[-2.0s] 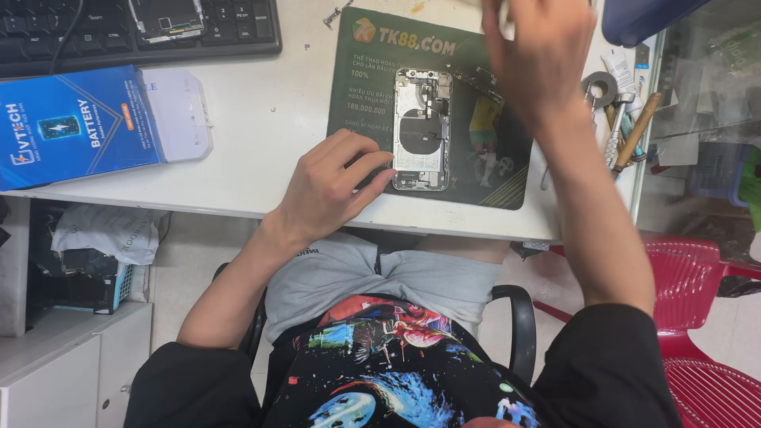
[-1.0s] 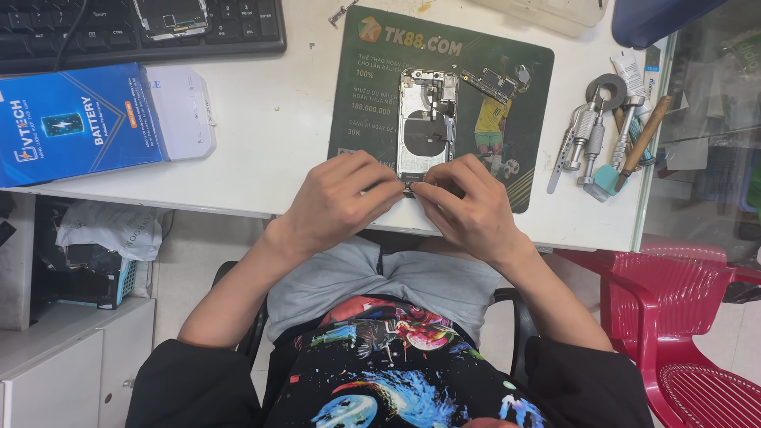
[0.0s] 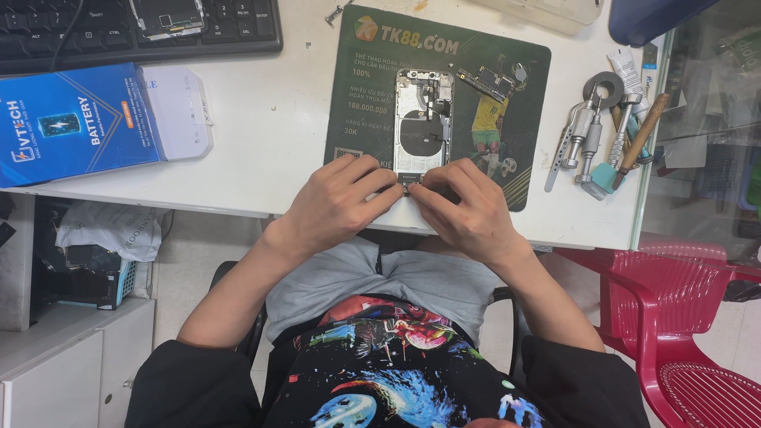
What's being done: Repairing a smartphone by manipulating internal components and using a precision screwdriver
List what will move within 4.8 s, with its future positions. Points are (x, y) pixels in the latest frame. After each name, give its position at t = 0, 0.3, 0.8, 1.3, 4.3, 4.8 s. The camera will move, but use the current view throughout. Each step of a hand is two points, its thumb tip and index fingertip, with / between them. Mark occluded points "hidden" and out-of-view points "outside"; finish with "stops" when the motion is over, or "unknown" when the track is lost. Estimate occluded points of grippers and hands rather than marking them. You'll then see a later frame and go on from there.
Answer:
slim silver precision screwdriver: (618, 137) (618, 137) (618, 137) (618, 137) hidden (468, 152)
left hand: (397, 186)/(399, 188) (395, 191)/(396, 193) (405, 196)/(390, 192) (406, 196)/(391, 191) (395, 176)/(396, 171) (402, 182)/(403, 170)
right hand: (423, 185)/(413, 191) (525, 153)/(520, 155) (632, 127)/(628, 125) (620, 134)/(634, 134) outside (475, 144)/(506, 110)

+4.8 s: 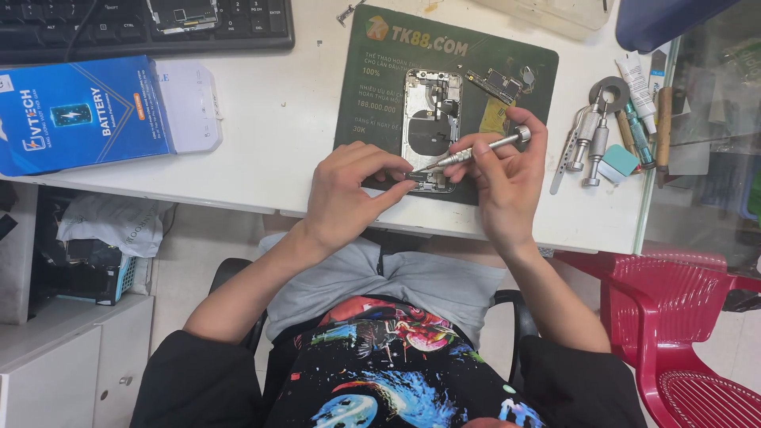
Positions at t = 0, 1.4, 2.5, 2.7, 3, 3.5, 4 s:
slim silver precision screwdriver: (476, 151) (474, 152) (484, 167) (469, 167) (465, 166) (437, 174) (426, 178)
left hand: (410, 180)/(411, 168) (407, 178)/(406, 176) (405, 191)/(403, 184) (407, 189)/(405, 175) stops
right hand: (483, 143)/(514, 110) (478, 147)/(510, 114) (459, 168)/(519, 139) (450, 170)/(493, 141) (450, 170)/(488, 140) (428, 175)/(440, 151) (424, 179)/(424, 154)

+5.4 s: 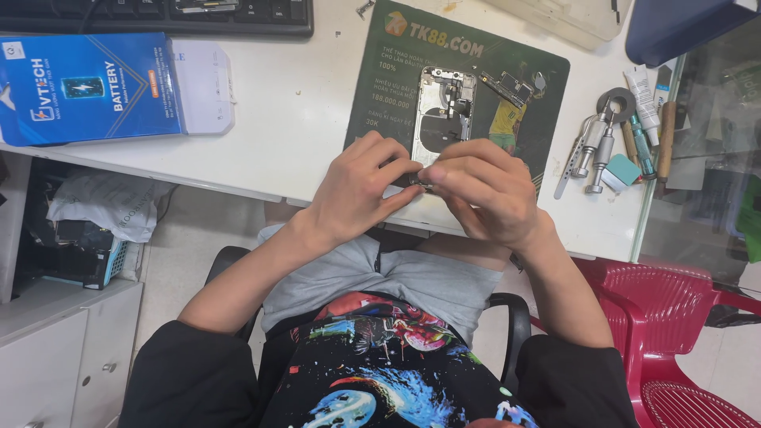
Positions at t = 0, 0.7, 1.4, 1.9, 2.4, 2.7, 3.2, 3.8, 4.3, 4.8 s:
slim silver precision screwdriver: (429, 178) (436, 178) (652, 64) (603, 88) (565, 106) (541, 118) (484, 153) (482, 154) (482, 154) (518, 178)
left hand: (420, 185)/(415, 169) (419, 185)/(416, 169) (423, 186)/(417, 166) (425, 186)/(418, 167) (426, 185)/(418, 166) (425, 169)/(421, 156) (419, 169)/(420, 163) (418, 169)/(417, 165) (417, 170)/(418, 165) (421, 189)/(420, 166)
right hand: (433, 179)/(425, 174) (441, 179)/(437, 168) (650, 52)/(751, 24) outside/(709, 24) outside (545, 104)/(578, 75) (499, 145)/(526, 115) (494, 145)/(523, 114) (492, 147)/(519, 114) (510, 177)/(585, 149)

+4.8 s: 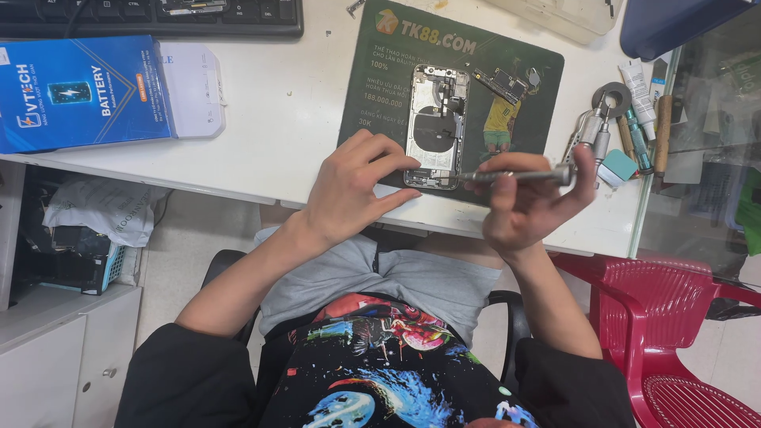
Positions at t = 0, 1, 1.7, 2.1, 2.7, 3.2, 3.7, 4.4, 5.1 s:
slim silver precision screwdriver: (514, 176) (477, 177) (450, 177) (445, 176) hidden hidden hidden (600, 138) (636, 160)
left hand: (416, 189)/(414, 166) (414, 185)/(414, 182) (414, 186)/(412, 183) (417, 183)/(409, 185) (417, 184)/(404, 188) (418, 184)/(402, 190) (418, 184)/(409, 187) (422, 178)/(408, 181) (419, 190)/(414, 168)
right hand: (505, 175)/(581, 145) (469, 181)/(500, 155) (448, 175)/(439, 165) (439, 170)/(457, 172) (431, 172)/(462, 186) (426, 173)/(464, 187) (413, 186)/(429, 156) (586, 126)/(695, 88) (633, 152)/(650, 135)

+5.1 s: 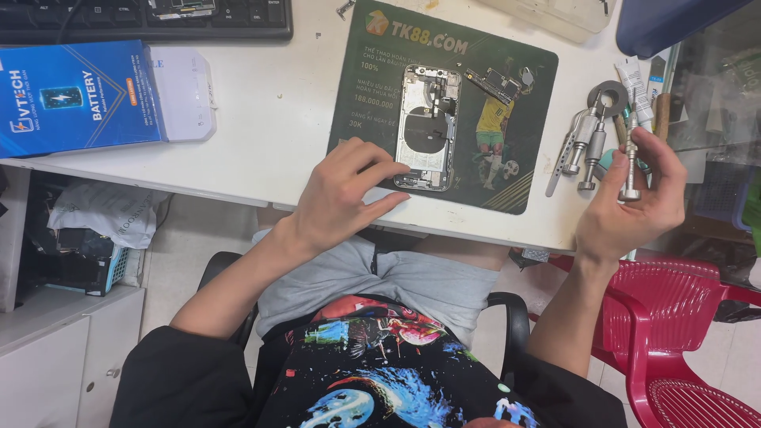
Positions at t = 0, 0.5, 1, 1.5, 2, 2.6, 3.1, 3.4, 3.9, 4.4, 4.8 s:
slim silver precision screwdriver: (630, 160) (620, 144) (610, 154) stops
left hand: (410, 192)/(405, 170) (399, 175)/(401, 167) (398, 174)/(401, 167) (396, 174)/(400, 167) (377, 118)/(380, 106) (316, 14)/(326, 14) (343, 13)/(332, 17) (336, 9)/(329, 17) unknown
right hand: (628, 152)/(644, 136) (613, 151)/(607, 139) (624, 149)/(626, 134) (623, 115)/(620, 101) (586, 111)/(578, 101) (584, 115)/(572, 109) (582, 119)/(572, 110) (581, 118)/(571, 111) (580, 118)/(571, 112) (583, 119)/(572, 112) (496, 173)/(496, 160)

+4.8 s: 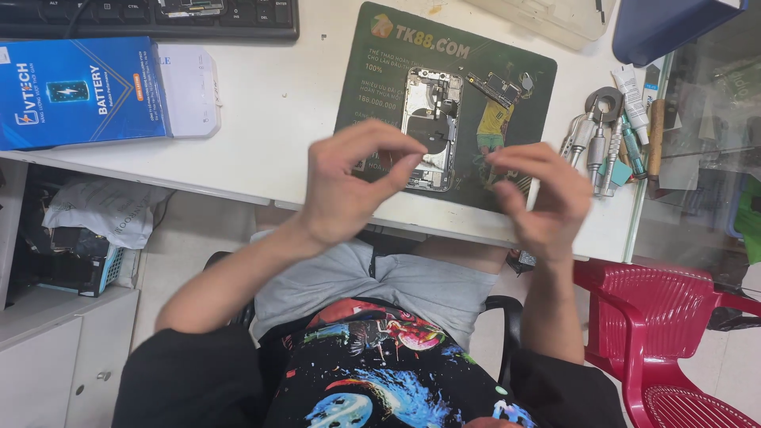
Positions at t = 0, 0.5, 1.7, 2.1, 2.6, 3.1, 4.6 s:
thick silver precision screwdriver: (581, 140) (581, 140) (581, 140) (581, 140) (581, 140) (581, 140) (490, 160)
small metal phone bracket: hidden (478, 151) (464, 157) (430, 183) hidden hidden hidden
left hand: (418, 157)/(424, 153) (435, 197)/(441, 162) (440, 198)/(436, 173) (410, 184)/(415, 166) (411, 181)/(413, 182) (408, 175)/(403, 169) (412, 190)/(413, 191)
right hand: (497, 173)/(497, 160) (496, 162)/(492, 156) (486, 167)/(479, 160) (459, 178)/(446, 183) (485, 178)/(480, 174) (614, 150)/(610, 136) (473, 166)/(508, 140)

